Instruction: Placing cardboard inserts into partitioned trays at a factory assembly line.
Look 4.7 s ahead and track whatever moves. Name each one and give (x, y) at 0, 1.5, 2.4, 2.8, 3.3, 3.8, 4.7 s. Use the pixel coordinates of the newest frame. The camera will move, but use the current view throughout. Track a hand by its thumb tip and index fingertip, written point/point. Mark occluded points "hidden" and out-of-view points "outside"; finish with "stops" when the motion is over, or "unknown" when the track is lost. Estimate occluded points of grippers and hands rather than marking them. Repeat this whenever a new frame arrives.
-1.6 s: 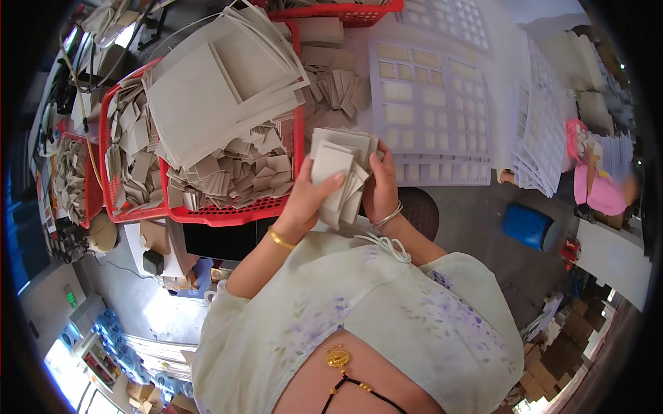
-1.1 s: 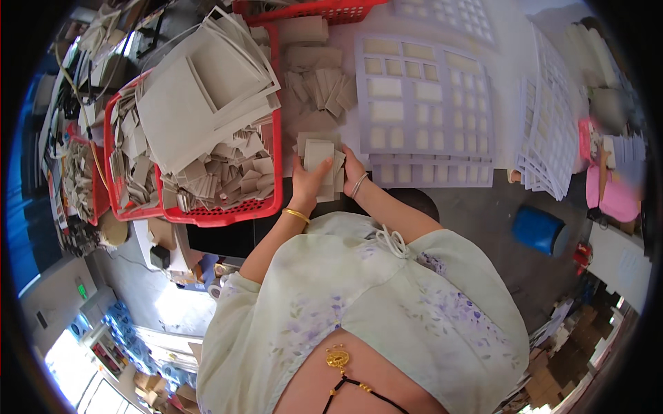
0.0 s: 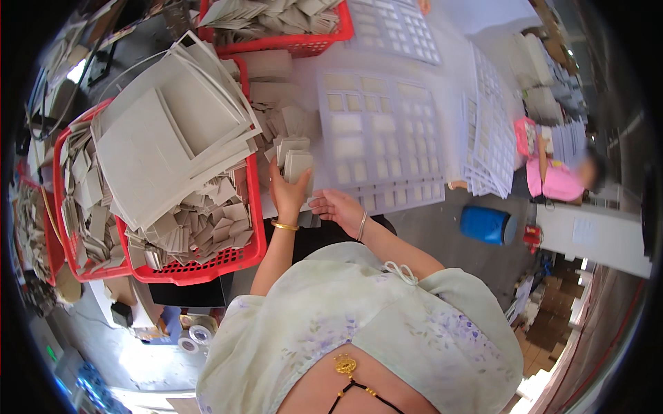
large rectangular cardboard insert: hidden hidden (301, 150) (303, 156) (299, 156) (300, 168) (371, 108)
left hand: (308, 171)/(275, 155) (293, 164)/(277, 159) (308, 164)/(289, 153) (305, 174)/(290, 162) (302, 171)/(286, 161) (303, 176)/(286, 170) (332, 164)/(331, 137)
right hand: (327, 190)/(315, 194) (406, 226)/(398, 224) (381, 205)/(374, 201) (361, 199)/(354, 194) (366, 195)/(358, 190) (344, 171)/(338, 162) (385, 110)/(384, 102)

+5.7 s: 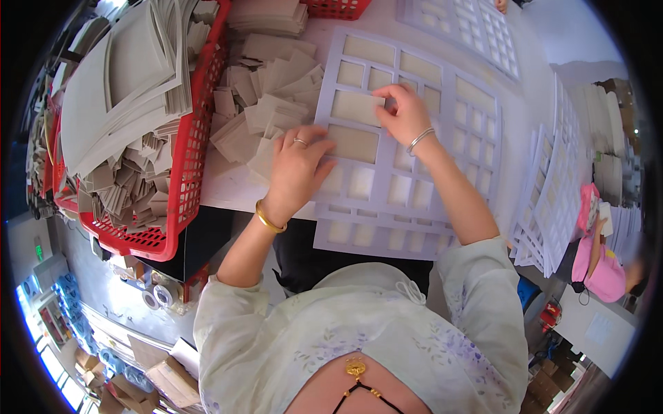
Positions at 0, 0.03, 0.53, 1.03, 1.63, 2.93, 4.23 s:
small cardboard insert: hidden hidden hidden hidden hidden (368, 197) (329, 176)
small cardboard insert: hidden hidden hidden hidden hidden (378, 197) (377, 176)
left hand: (328, 163)/(331, 142) (328, 163)/(331, 141) (329, 165)/(323, 140) (306, 173)/(302, 157) (295, 180)/(293, 165) (363, 209)/(365, 183) (312, 177)/(331, 162)
right hand: (376, 106)/(376, 100) (377, 106)/(377, 98) (378, 115)/(373, 114) (240, 91)/(248, 81) (244, 89)/(251, 85) (384, 211)/(398, 213) (395, 174)/(396, 163)

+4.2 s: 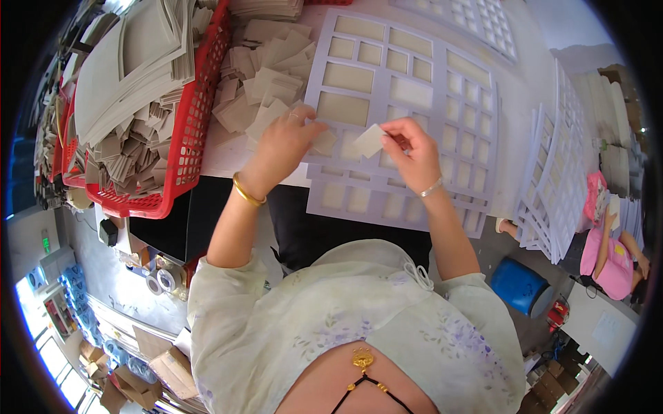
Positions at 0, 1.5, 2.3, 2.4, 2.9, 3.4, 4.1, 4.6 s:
large rectangular cardboard insert: (348, 77) (348, 77) (348, 77) (348, 77) (366, 82) (401, 127) (554, 160) (559, 166)
large rectangular cardboard insert: (343, 108) (343, 108) (343, 108) (343, 108) (364, 112) (411, 164) (547, 174) (554, 182)
small cardboard insert: (322, 141) (323, 139) (322, 137) (322, 137) (339, 146) (404, 202) (536, 187) (544, 197)
small cardboard insert: (370, 141) (351, 145) (348, 142) (348, 142) (372, 148) (433, 194) (545, 200) (551, 208)
white partitioned tray: (409, 103) (409, 103) (409, 103) (409, 103) (428, 110) (456, 130) (567, 190) (570, 189)
left hand: (307, 143)/(324, 126) (301, 159)/(324, 145) (292, 141)/(291, 121) (289, 137)/(290, 119) (305, 143)/(316, 129) (366, 211)/(369, 202) (257, 144)/(257, 146) (261, 148)/(265, 142)
right hand: (387, 136)/(388, 126) (361, 171)/(355, 157) (483, 198)/(491, 191) (478, 201)/(483, 197) (511, 195)/(504, 187) (500, 190)/(502, 175) (561, 226)/(557, 230) (562, 201)/(562, 200)

